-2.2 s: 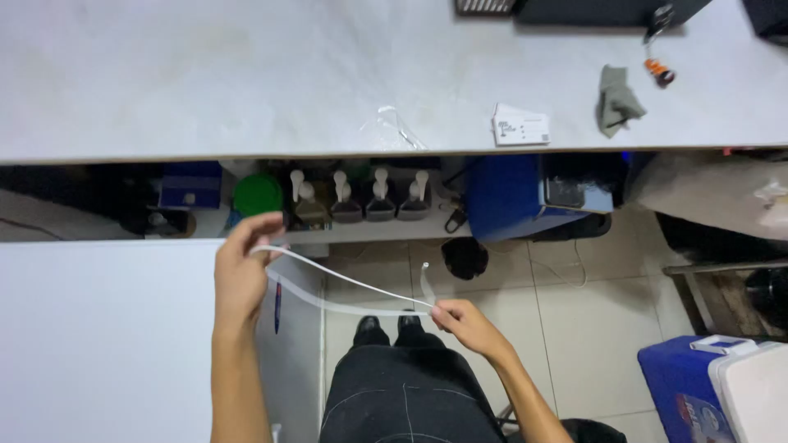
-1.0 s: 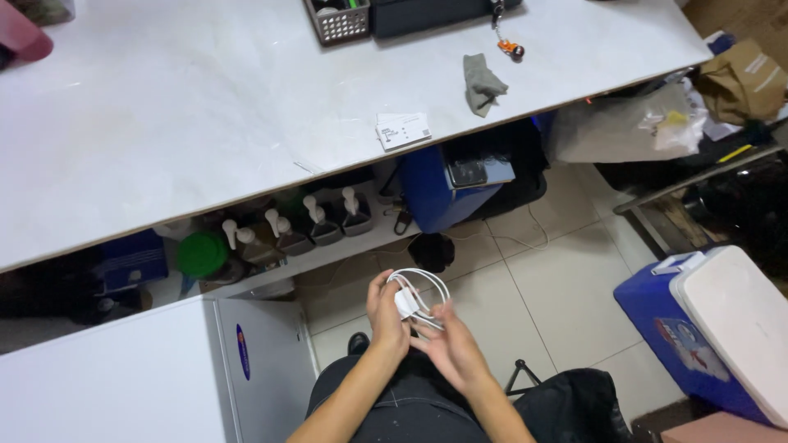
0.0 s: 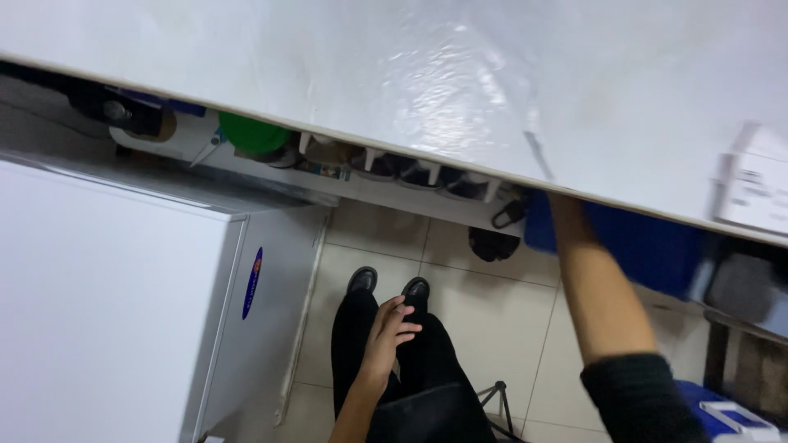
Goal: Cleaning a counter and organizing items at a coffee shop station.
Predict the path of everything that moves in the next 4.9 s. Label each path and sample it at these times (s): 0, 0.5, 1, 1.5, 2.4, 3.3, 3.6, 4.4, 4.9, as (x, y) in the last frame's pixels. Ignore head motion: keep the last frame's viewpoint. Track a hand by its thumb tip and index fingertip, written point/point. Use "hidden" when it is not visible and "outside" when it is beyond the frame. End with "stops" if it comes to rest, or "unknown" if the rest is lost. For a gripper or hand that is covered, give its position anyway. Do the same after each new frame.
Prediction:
large steel padlock: (508, 214) (508, 214) (526, 244) (543, 272) outside (568, 24) (568, 24) (568, 24) (552, 56)
small brass padlock: hidden hidden hidden (510, 242) hidden (493, 218) (564, 214) (714, 202) (616, 234)
keys with bottle opener keychain: hidden hidden hidden hidden (534, 412) (431, 253) (487, 207) (275, 1) (277, 29)
left hand: (400, 302)/(403, 295) (387, 288)/(391, 288) (375, 400)/(366, 389) (430, 356)/(424, 344) (611, 404)/(585, 398) (420, 142)/(438, 84) (556, 226)/(544, 178) outside (483, 146)/(459, 68)
right hand: (535, 153)/(549, 134) (534, 165)/(543, 149) (492, 241)/(493, 236) (545, 281)/(538, 275) (681, 354)/(731, 322) (478, 266)/(464, 197) (573, 230)/(537, 225) (755, 232)/(699, 217) (654, 242)/(623, 230)

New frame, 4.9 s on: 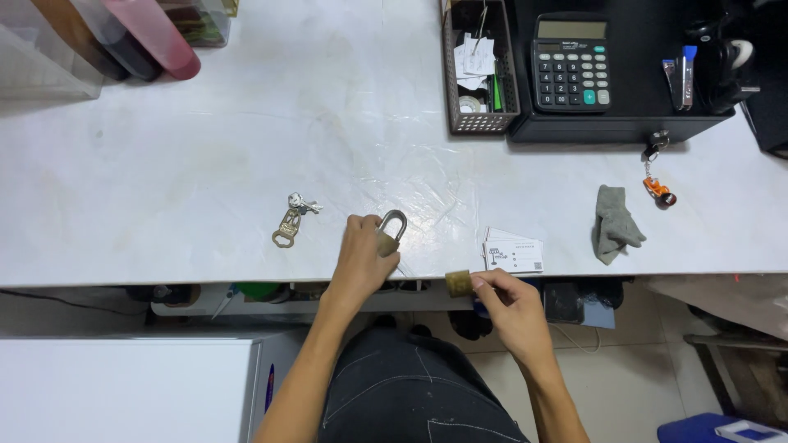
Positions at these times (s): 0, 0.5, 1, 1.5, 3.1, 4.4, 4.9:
large steel padlock: (389, 235) (432, 295) (458, 339) outside hidden hidden hidden
small brass padlock: (462, 283) (427, 278) (469, 332) outside hidden hidden hidden
keys with bottle opener keychain: (293, 218) (293, 218) (293, 218) hidden hidden (309, 180) (270, 291)
left hand: (398, 254)/(379, 223) (424, 288)/(441, 273) (443, 315)/(474, 326) (478, 407)/(471, 404) (530, 394)/(546, 395) (309, 180)/(306, 183) (264, 325)/(260, 323)
right hand: (475, 283)/(467, 280) (454, 277)/(445, 283) (477, 324)/(473, 337) outside (600, 333)/(596, 324) (401, 208)/(400, 191) (432, 180)/(434, 182)

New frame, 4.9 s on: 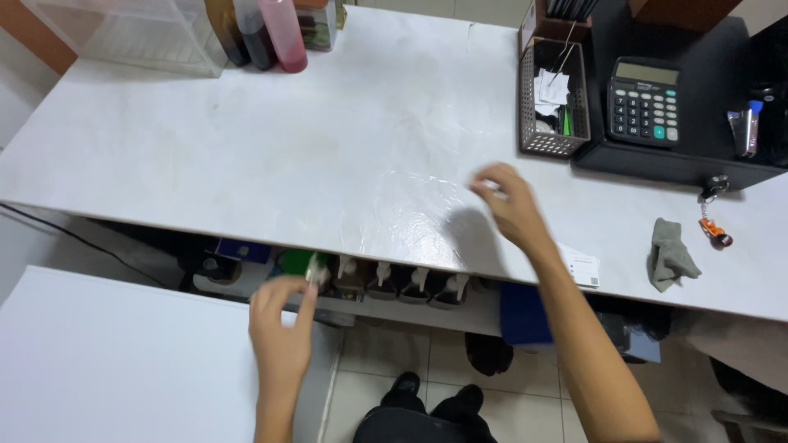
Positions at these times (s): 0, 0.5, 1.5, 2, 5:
keys with bottle opener keychain: (315, 272) (424, 356) outside outside (456, 339)
gray cleaning cloth: (671, 255) (671, 255) (639, 249) (486, 235) (358, 237)
left hand: (315, 291)/(311, 290) (422, 416)/(418, 412) (631, 239)/(642, 236) (494, 248)/(490, 221) (351, 283)/(350, 270)
right hand: (471, 191)/(472, 194) outside/(464, 442) outside outside (442, 332)/(434, 342)

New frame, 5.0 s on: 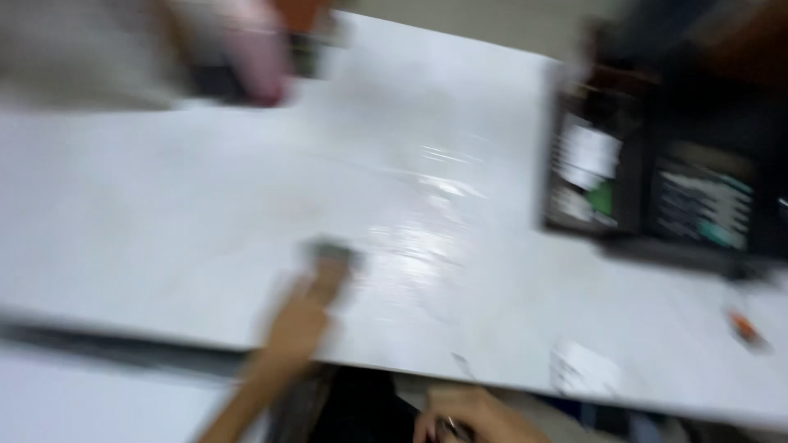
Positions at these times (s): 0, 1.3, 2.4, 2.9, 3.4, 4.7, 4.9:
keys with bottle opener keychain: (453, 429) (544, 343) (606, 292) stops
gray cleaning cloth: (331, 262) (355, 245) stops
stack of white cards: (586, 372) (524, 331) (527, 302) (533, 302) (529, 300) (674, 114) (701, 53)
left hand: (326, 323)/(323, 305) (502, 329)/(495, 287) (497, 299)/(508, 284) (495, 298)/(505, 270) (496, 294)/(505, 280) (650, 146)/(635, 61) (604, 136)/(583, 81)
right hand: (437, 427)/(428, 438) (520, 366)/(520, 312) (534, 317)/(540, 295) (536, 312)/(542, 290) (531, 307)/(527, 298) (650, 161)/(685, 116) (669, 94)/(711, 66)

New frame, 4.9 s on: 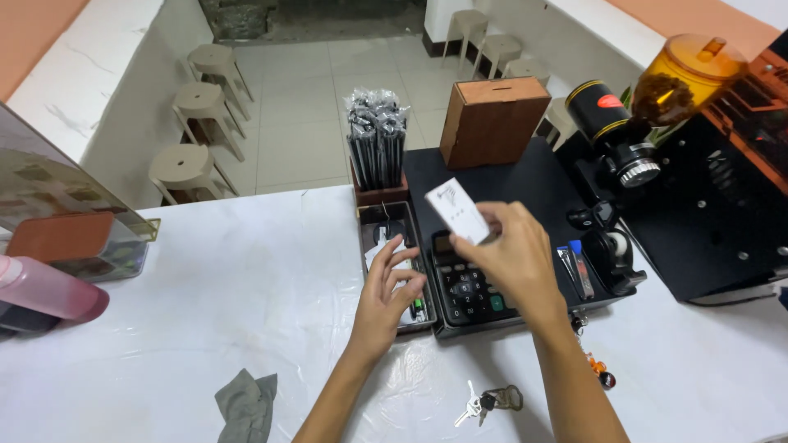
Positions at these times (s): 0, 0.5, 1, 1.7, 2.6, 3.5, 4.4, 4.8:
stack of white cards: (458, 212) (423, 177) (477, 301) (481, 424) outside (441, 432) (416, 416) (386, 390)
smaller stack of white cards: hidden hidden hidden hidden hidden (482, 411) (576, 284) (552, 191)
left hand: (422, 283)/(401, 237) (391, 291)/(392, 270) (464, 319)/(434, 263) outside/(472, 390) outside (434, 434)/(429, 387) (414, 421)/(390, 387) (381, 396)/(358, 365)
right hand: (455, 240)/(478, 210) (420, 194)/(445, 171) (494, 339)/(486, 295) outside/(482, 410) outside outside/(481, 410) (583, 309)/(586, 261) (550, 213)/(573, 186)

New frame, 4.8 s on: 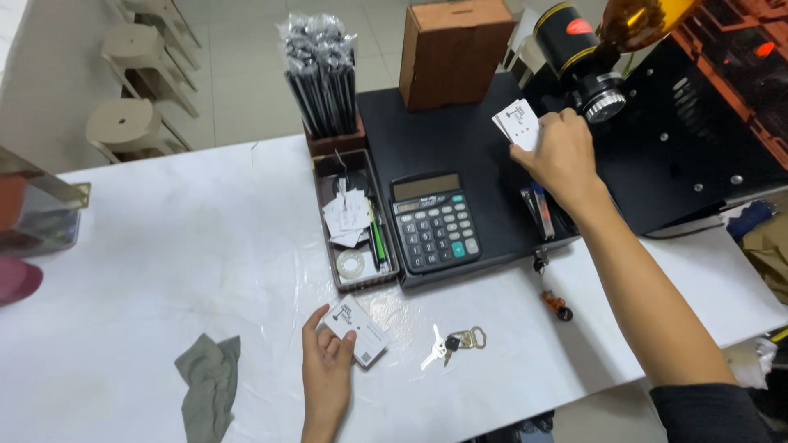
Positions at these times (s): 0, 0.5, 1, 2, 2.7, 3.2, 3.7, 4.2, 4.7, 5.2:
stack of white cards: (356, 330) (352, 339) (345, 337) hidden (352, 212) (379, 217) (382, 209) (408, 170) (396, 138) (402, 141)
smaller stack of white cards: (518, 126) (504, 94) (489, 92) (487, 97) (485, 96) (485, 98) (484, 98) (464, 64) stops
right hand: (515, 148)/(539, 119) (491, 120)/(518, 105) (468, 109)/(498, 84) (472, 106)/(499, 88) (474, 97)/(502, 90) (506, 123)/(477, 65) (506, 117)/(490, 75) (425, 165)/(429, 150) (412, 139)/(407, 128) (426, 139)/(425, 131)

